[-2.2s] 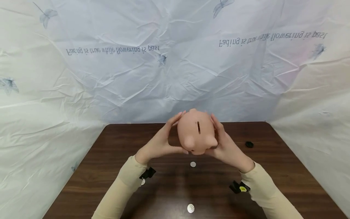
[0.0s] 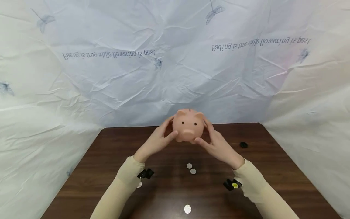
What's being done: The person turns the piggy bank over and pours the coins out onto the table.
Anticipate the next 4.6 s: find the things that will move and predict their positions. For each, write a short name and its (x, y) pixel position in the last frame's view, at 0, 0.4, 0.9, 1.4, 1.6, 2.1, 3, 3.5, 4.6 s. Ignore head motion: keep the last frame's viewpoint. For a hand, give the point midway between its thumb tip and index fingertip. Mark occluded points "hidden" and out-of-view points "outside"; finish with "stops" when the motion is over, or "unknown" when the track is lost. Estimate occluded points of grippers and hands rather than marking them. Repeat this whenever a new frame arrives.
pink piggy bank: (188, 126) (188, 148) (186, 145) (186, 147) (186, 139) (185, 149) (186, 131) (187, 152) (190, 148)
left hand: (180, 125) (180, 146) (178, 145) (179, 145) (180, 139) (178, 145) (177, 130) (181, 152) (184, 146)
right hand: (199, 129) (198, 146) (196, 144) (196, 144) (196, 139) (193, 149) (196, 134) (198, 151) (197, 150)

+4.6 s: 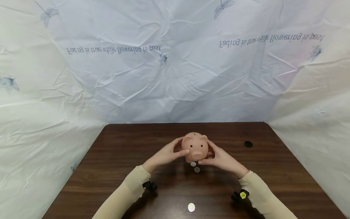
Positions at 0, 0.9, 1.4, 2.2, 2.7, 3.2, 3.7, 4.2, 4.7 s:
pink piggy bank: (195, 147) (215, 129) (211, 146) (209, 142) (211, 122) (210, 123) (208, 131) (208, 139) (206, 146)
left hand: (189, 144) (208, 132) (207, 143) (204, 137) (205, 124) (202, 122) (202, 131) (204, 139) (202, 146)
right hand: (202, 149) (224, 132) (219, 145) (217, 137) (219, 125) (219, 124) (215, 132) (214, 140) (213, 145)

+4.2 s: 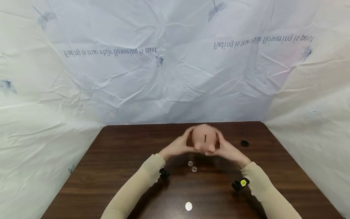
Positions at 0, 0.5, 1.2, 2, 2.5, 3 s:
pink piggy bank: (204, 139) (202, 146) (201, 141) (204, 128) (202, 141) (204, 121)
left hand: (200, 139) (198, 145) (197, 139) (199, 129) (199, 141) (196, 126)

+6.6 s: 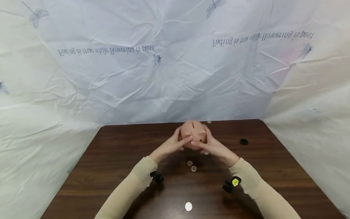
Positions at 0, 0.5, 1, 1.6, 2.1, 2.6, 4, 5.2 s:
pink piggy bank: (194, 134) (193, 137) (193, 142) (192, 129) (192, 140) (190, 142) (188, 143) (186, 121)
left hand: (189, 130) (188, 133) (188, 138) (187, 132) (187, 136) (185, 137) (182, 144) (178, 122)

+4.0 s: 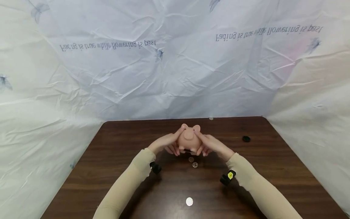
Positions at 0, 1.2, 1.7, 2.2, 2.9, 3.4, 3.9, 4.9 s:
pink piggy bank: (189, 139) (187, 117) (189, 129) (190, 140) (190, 142) (190, 124) (189, 119) (189, 146)
left hand: (184, 140) (180, 118) (182, 129) (184, 136) (185, 139) (183, 123) (180, 116) (185, 144)
right hand: (196, 139) (198, 118) (198, 127) (197, 138) (199, 135) (200, 122) (201, 118) (198, 145)

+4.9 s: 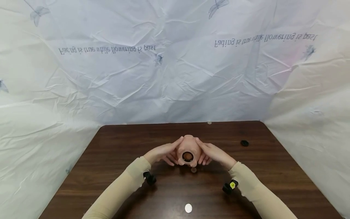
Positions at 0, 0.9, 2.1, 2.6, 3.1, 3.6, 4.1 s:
pink piggy bank: (189, 151) (189, 132) (190, 115) (189, 124) (190, 129) (190, 131) (188, 128)
left hand: (184, 149) (182, 131) (182, 117) (182, 124) (184, 128) (184, 130) (182, 128)
right hand: (198, 150) (199, 132) (200, 119) (199, 126) (201, 130) (201, 132) (198, 131)

